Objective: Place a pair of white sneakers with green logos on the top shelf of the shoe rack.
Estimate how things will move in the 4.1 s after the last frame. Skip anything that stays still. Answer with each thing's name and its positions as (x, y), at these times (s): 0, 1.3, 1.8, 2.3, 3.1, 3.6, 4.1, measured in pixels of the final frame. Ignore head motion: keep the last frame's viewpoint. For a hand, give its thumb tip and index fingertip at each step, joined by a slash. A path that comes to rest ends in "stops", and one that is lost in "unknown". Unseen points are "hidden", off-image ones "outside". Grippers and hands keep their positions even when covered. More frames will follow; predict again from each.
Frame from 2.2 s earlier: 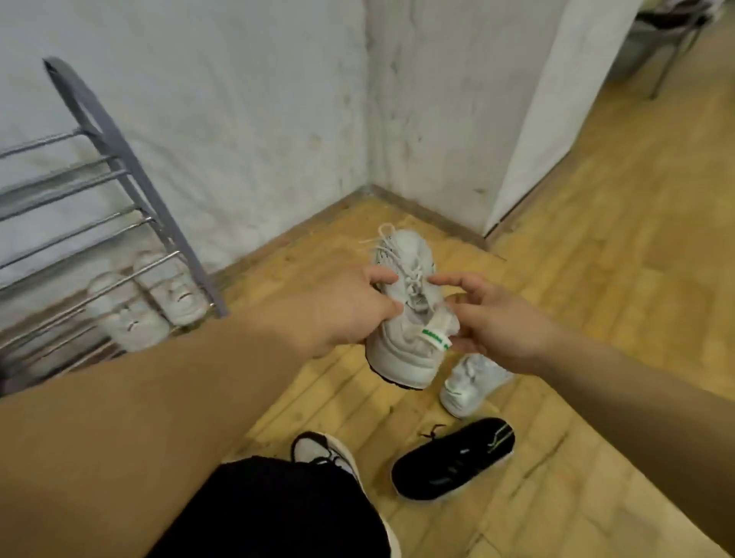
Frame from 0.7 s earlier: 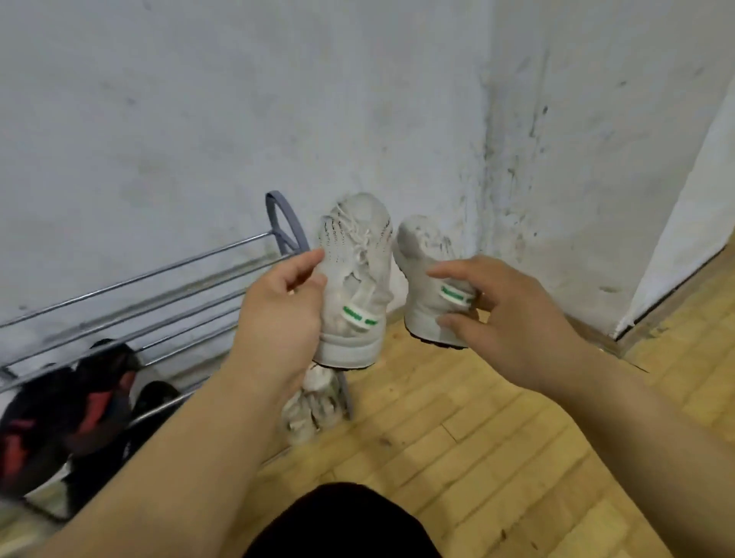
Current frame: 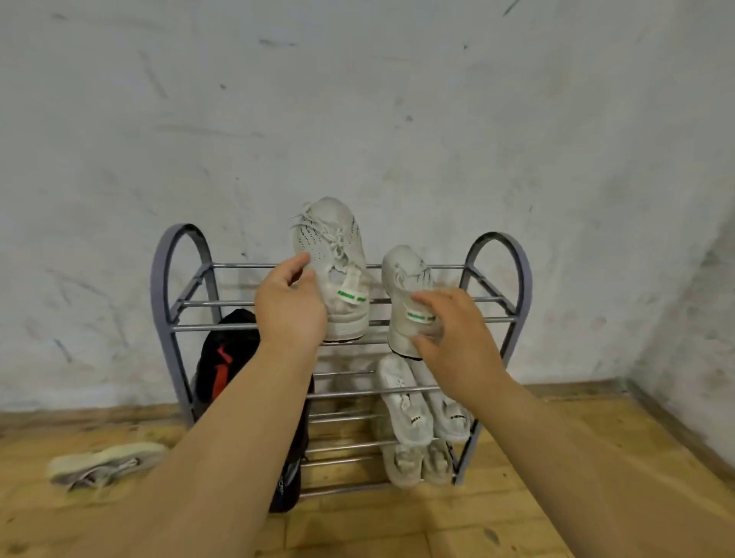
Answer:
white sneaker with green logo: (333, 270) (354, 346) (328, 489) (361, 388) (351, 345) (349, 347) (362, 346)
white sneaker with green logo: (410, 299) (487, 365) (502, 491) (456, 393) (413, 347) (449, 341) (460, 347)
left hand: (305, 268)/(304, 251) (316, 384)/(316, 318) (285, 477)/(305, 426) (346, 404)/(334, 362) (364, 388)/(348, 356) (359, 392)/(345, 363) (376, 386)/(359, 359)
right hand: (417, 339)/(411, 299) (534, 401)/(501, 348) (550, 493)/(505, 444) (481, 419)/(464, 379) (412, 388)/(426, 345) (448, 378)/(462, 354) (462, 369)/(497, 357)

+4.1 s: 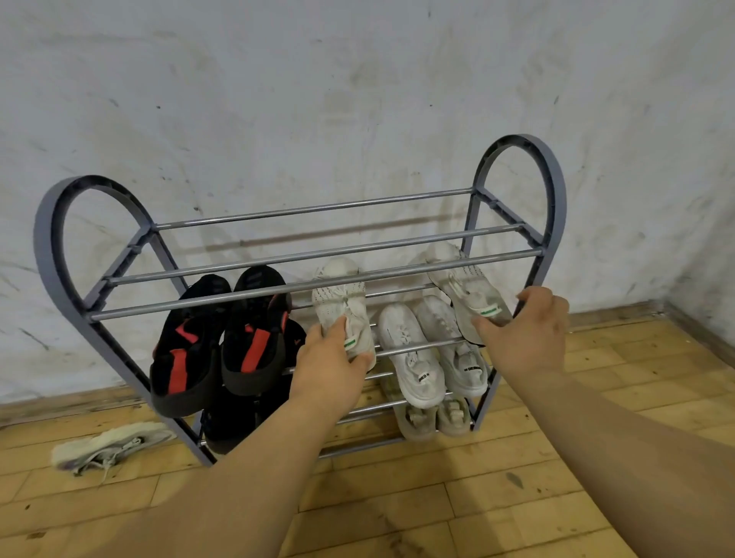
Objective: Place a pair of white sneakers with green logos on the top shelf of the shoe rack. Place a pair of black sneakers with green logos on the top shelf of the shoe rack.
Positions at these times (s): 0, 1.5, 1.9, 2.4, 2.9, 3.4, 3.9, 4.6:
white sneaker with green logo: (342, 308) (430, 323) stops
white sneaker with green logo: (469, 293) (480, 312) stops
black sneaker with green logo: hidden outside outside outside outside outside outside (150, 418)
black sneaker with green logo: hidden hidden hidden hidden hidden hidden outside (368, 243)
left hand: (368, 351)/(347, 320) outside outside outside outside outside outside (60, 285)/(20, 205)
right hand: (473, 319)/(517, 300) outside outside outside outside outside outside (544, 211)/(537, 190)

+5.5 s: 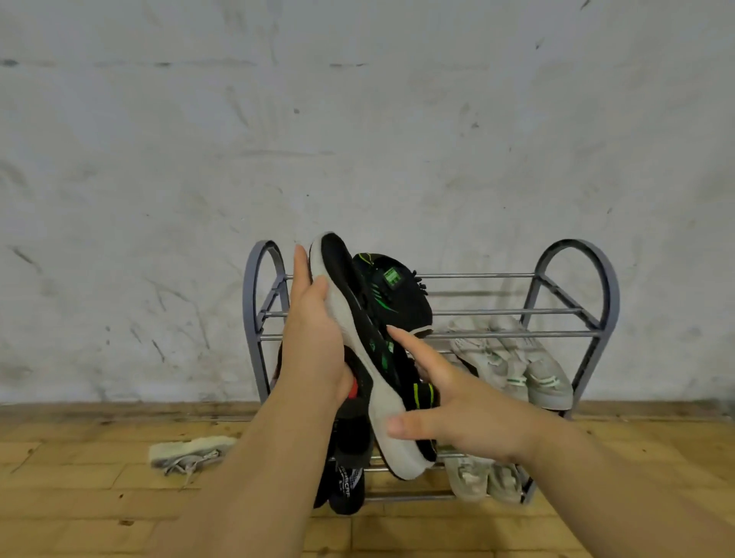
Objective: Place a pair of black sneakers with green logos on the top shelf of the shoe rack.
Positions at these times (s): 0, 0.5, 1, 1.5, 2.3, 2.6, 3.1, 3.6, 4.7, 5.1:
black sneaker with green logo: (373, 354) (534, 265) (490, 276) (489, 293) (531, 298) (531, 298) (531, 298) (531, 298) (499, 296) (511, 293)
black sneaker with green logo: (394, 293) (416, 289) (407, 289) (404, 289) (406, 332) (413, 376) (416, 341) (415, 334) (541, 283) (551, 288)
left hand: (323, 280)/(308, 243) (431, 296)/(385, 257) (437, 322)/(400, 285) (436, 324)/(394, 286) (331, 351)/(329, 297) (299, 351)/(302, 301) (351, 311)/(273, 250) (328, 266)/(257, 236) (520, 339)/(494, 296) (531, 334)/(502, 293)
right hand: (384, 428)/(388, 323) (509, 313)/(544, 258) (482, 310)/(496, 286) (482, 323)/(505, 295) (462, 360)/(466, 273) (459, 363)/(448, 301) (445, 348)/(447, 296) (448, 365)/(437, 292) (534, 306)/(546, 280) (553, 314)/(563, 289)

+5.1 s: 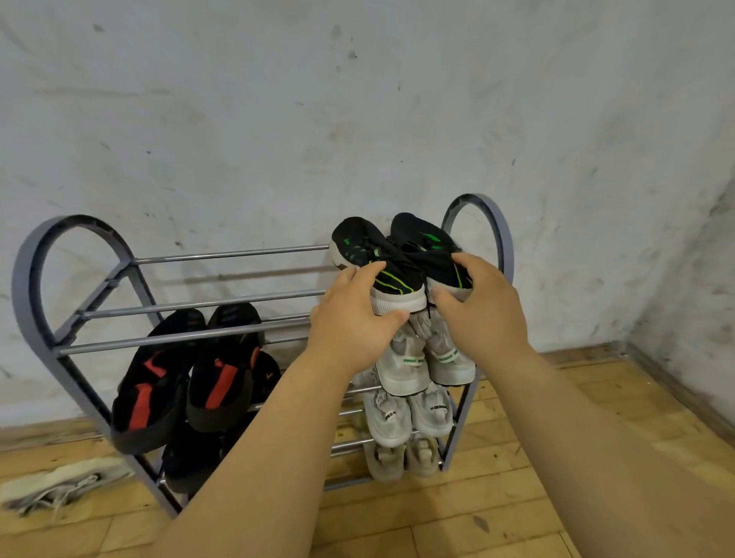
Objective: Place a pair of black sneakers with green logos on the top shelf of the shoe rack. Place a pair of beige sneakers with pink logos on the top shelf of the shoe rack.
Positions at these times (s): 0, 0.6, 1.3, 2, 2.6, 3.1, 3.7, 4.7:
black sneaker with green logo: (431, 253) (435, 253) (422, 241) stops
beige sneaker with pink logo: (63, 486) (63, 486) (63, 486) (63, 486) (63, 486) (63, 486) (63, 486) outside
left hand: (409, 311)/(384, 262) (403, 305)/(377, 257) (84, 442)/(93, 352) unknown
right hand: (440, 283)/(452, 252) (446, 288)/(463, 259) (200, 395)/(218, 323) unknown

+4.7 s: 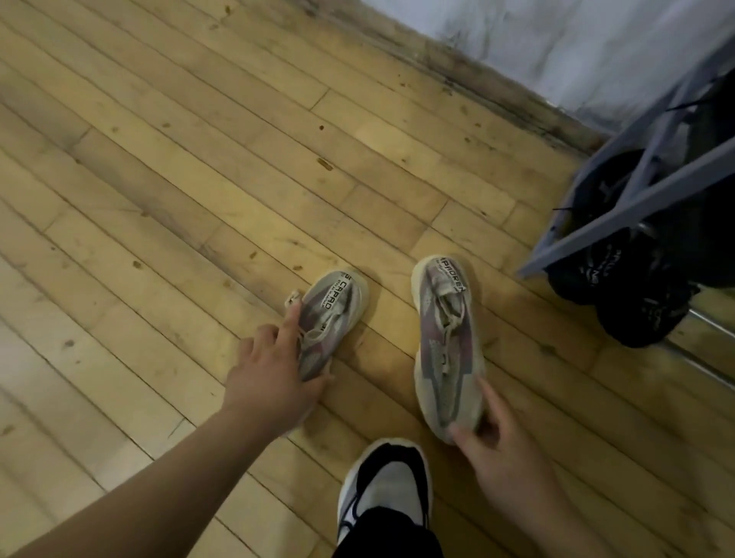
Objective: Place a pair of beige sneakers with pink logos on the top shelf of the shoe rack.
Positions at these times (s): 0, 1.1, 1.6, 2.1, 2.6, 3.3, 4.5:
beige sneaker with pink logo: (447, 345) (380, 357) (387, 406) (370, 348) (366, 344) hidden hidden
beige sneaker with pink logo: (325, 326) (354, 277) (365, 328) (421, 320) (432, 338) hidden hidden
left hand: (333, 369)/(289, 295) (355, 368)/(350, 267) (375, 412)/(361, 323) (329, 338)/(280, 279) (381, 393)/(356, 327) unknown
right hand: (443, 415)/(463, 367) (414, 279)/(437, 235) (401, 310)/(414, 264) (446, 356)/(466, 291) (443, 390)/(435, 344) unknown

